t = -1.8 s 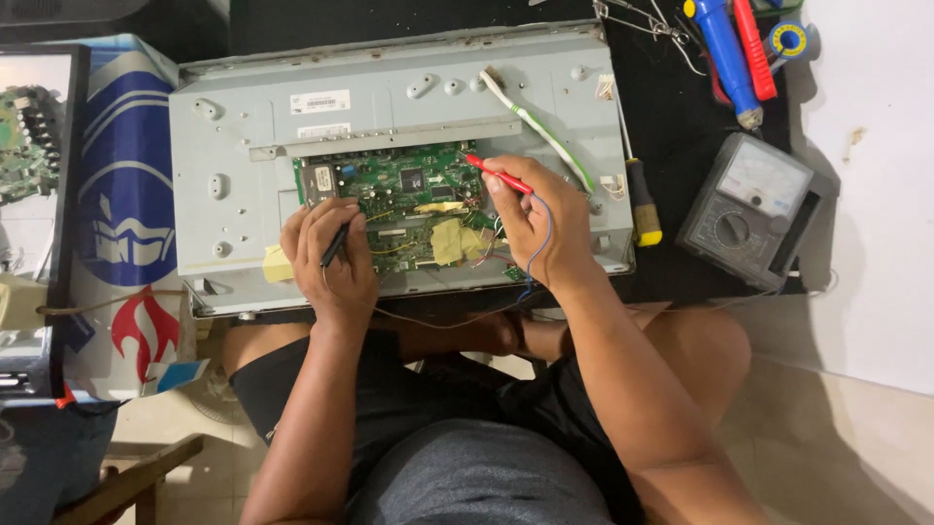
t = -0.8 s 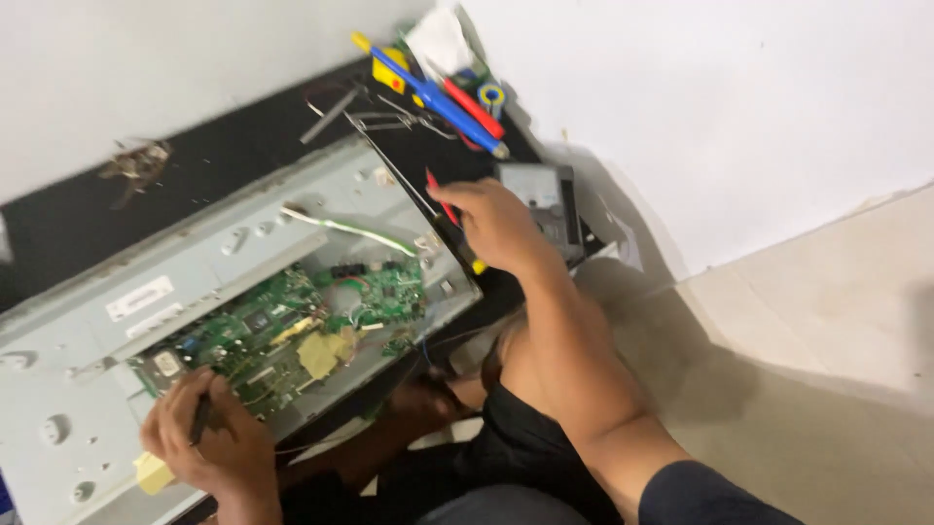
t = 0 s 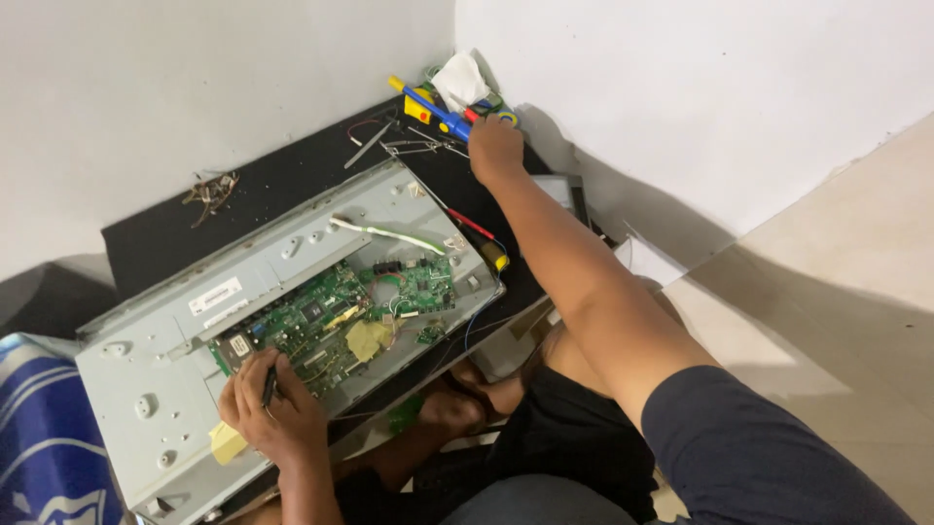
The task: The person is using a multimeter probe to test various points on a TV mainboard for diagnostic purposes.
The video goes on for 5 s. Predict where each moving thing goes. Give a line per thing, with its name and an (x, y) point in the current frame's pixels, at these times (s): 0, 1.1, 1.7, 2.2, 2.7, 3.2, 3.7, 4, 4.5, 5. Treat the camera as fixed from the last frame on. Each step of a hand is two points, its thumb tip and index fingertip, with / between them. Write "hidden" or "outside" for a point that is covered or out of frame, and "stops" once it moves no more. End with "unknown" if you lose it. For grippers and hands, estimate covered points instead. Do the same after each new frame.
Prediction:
black multimeter probe: (269, 385) (276, 386) (278, 381) (280, 378) (274, 383) (268, 389) (268, 391) (280, 388) (263, 404) (267, 390)
blue desoldering pump: (436, 111) outside outside outside outside outside outside hidden hidden hidden
left hand: (278, 360)/(273, 355) (282, 364)/(276, 359) (296, 359)/(293, 354) (285, 360)/(273, 360) (287, 358)/(282, 356) (273, 375)/(267, 367) (275, 373)/(268, 364) (282, 381)/(280, 371) (272, 381)/(273, 371) (276, 362)/(267, 362)
right hand: (483, 144)/(482, 132) outside outside outside outside outside outside outside (471, 251)/(474, 250) (479, 228)/(476, 216)

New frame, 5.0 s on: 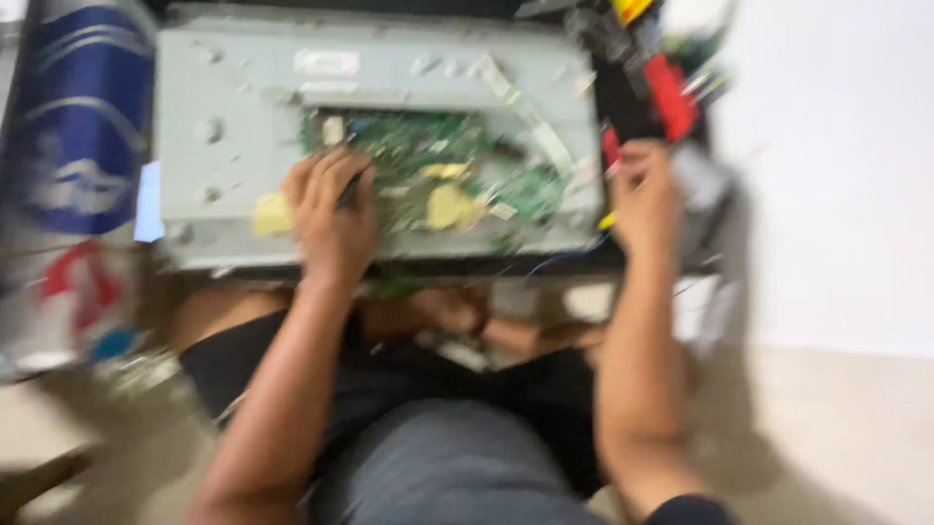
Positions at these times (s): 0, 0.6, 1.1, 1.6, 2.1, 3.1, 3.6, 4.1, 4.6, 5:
red multimeter probe: (611, 149) (678, 108) (579, 152) (551, 151) (557, 149) (508, 158) (483, 151) (477, 163) (473, 166) (458, 178)
right hand: (621, 166)/(626, 153) (655, 125)/(686, 83) (572, 145)/(557, 139) (542, 147)/(534, 137) (549, 145)/(547, 138) (502, 157)/(501, 148) (472, 151)/(474, 141) (467, 162)/(462, 151) (463, 164)/(459, 158) (451, 177)/(444, 168)

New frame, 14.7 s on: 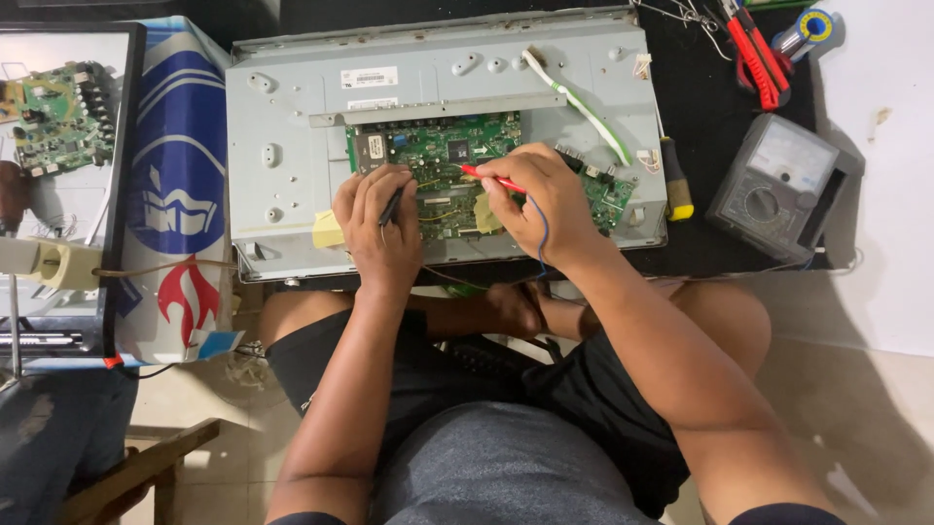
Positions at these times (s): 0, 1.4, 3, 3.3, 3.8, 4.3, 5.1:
red multimeter probe: (495, 178) (502, 179) (505, 207) (473, 179) (484, 181) (476, 180) (483, 182)
left hand: (412, 181)/(410, 177) (414, 181)/(411, 178) (414, 214)/(425, 222) (393, 188)/(389, 184) (403, 182)/(399, 178) stops
right hand: (488, 177)/(485, 176) (495, 178)/(491, 173) (486, 198)/(482, 189) (460, 178)/(455, 160) (472, 175)/(469, 170) (463, 176)/(457, 173) (470, 175)/(464, 172)

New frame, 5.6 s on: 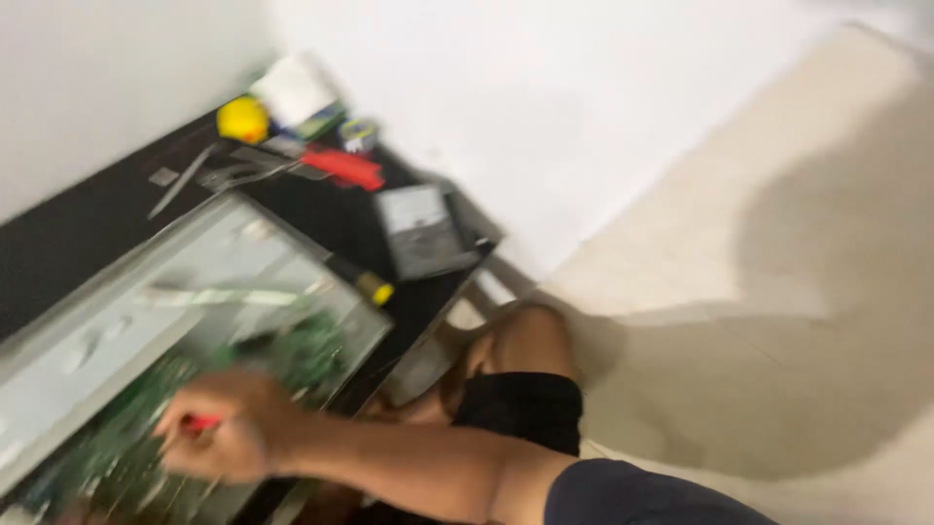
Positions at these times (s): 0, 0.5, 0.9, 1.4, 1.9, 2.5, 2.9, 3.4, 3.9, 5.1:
red multimeter probe: (200, 423) (206, 412) (184, 423) (187, 420) (180, 428) (150, 452) (142, 463) (149, 473) (137, 469) (161, 453)
right hand: (161, 455)/(162, 437) (171, 437)/(171, 429) (171, 432)/(155, 435) (169, 428)/(156, 431) (163, 434)/(152, 438) (128, 458)/(114, 458) (124, 463)/(109, 464) (127, 474)/(114, 474) (119, 475)/(109, 470) (136, 457)/(123, 458)

